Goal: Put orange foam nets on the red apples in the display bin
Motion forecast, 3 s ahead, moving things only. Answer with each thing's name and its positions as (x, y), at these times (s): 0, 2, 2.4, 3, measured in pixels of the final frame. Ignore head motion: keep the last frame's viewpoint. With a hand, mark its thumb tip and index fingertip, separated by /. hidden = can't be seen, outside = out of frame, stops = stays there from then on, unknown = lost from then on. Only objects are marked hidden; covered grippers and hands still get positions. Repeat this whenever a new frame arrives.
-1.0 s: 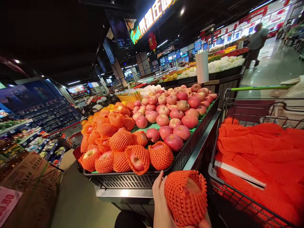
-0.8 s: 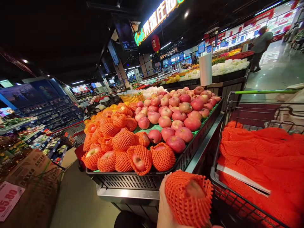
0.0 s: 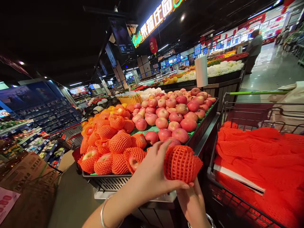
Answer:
red apple in orange foam net: (182, 165) (131, 129) stops
orange foam net: hidden hidden (213, 184) (181, 207)
left hand: (193, 193)/(173, 140) (137, 176)/(143, 162) unknown

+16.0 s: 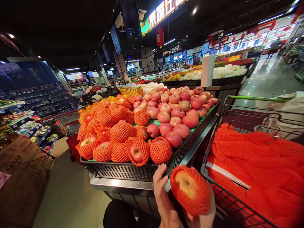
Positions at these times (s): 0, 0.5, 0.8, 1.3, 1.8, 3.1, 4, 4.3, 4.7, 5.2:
orange foam net: (191, 190) (183, 193) (170, 195) (177, 206) (180, 203) (176, 195) (178, 196) (177, 197) (179, 201) (187, 180)
red-yellow apple: (190, 189) (183, 193) (170, 195) (177, 206) (180, 203) (176, 195) (178, 196) (177, 197) (179, 201) (185, 179)
left hand: (170, 209)/(167, 179) (161, 187)/(173, 181) (151, 182)/(153, 179) (150, 208)/(161, 188) (155, 195)/(164, 189) (155, 177)/(164, 175) (161, 181)/(167, 181) (160, 182)/(169, 183) (160, 186)/(173, 187) (186, 200)/(161, 158)
right hand: (207, 179)/(188, 174) (204, 177)/(186, 175) (181, 198)/(171, 180) (204, 221)/(186, 206) (201, 197)/(181, 190) (194, 186)/(177, 174) (193, 188)/(178, 181) (192, 188)/(177, 180) (195, 192)/(183, 185) (195, 172)/(181, 165)

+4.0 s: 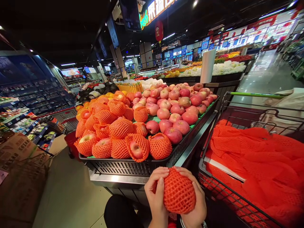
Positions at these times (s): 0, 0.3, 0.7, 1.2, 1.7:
orange foam net: (178, 191) (177, 191) (179, 195) (186, 175) (176, 177)
red-yellow apple: (178, 191) (177, 191) (179, 195) (185, 173) (176, 177)
left hand: (162, 176)/(167, 176) (160, 177)/(169, 178) (161, 181)/(173, 182) (187, 194)/(161, 153) (182, 195)/(166, 161)
right hand: (193, 182)/(178, 176) (192, 183)/(177, 175) (194, 186)/(182, 179) (195, 167)/(181, 160) (203, 162)/(186, 151)

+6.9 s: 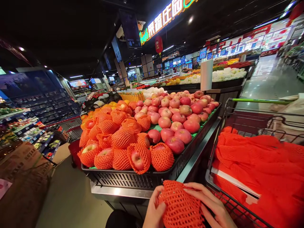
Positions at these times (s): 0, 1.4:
orange foam net: (181, 205) (174, 208)
left hand: (165, 200)/(167, 191) (172, 203)/(168, 199)
right hand: (198, 201)/(184, 192) (183, 197)/(185, 196)

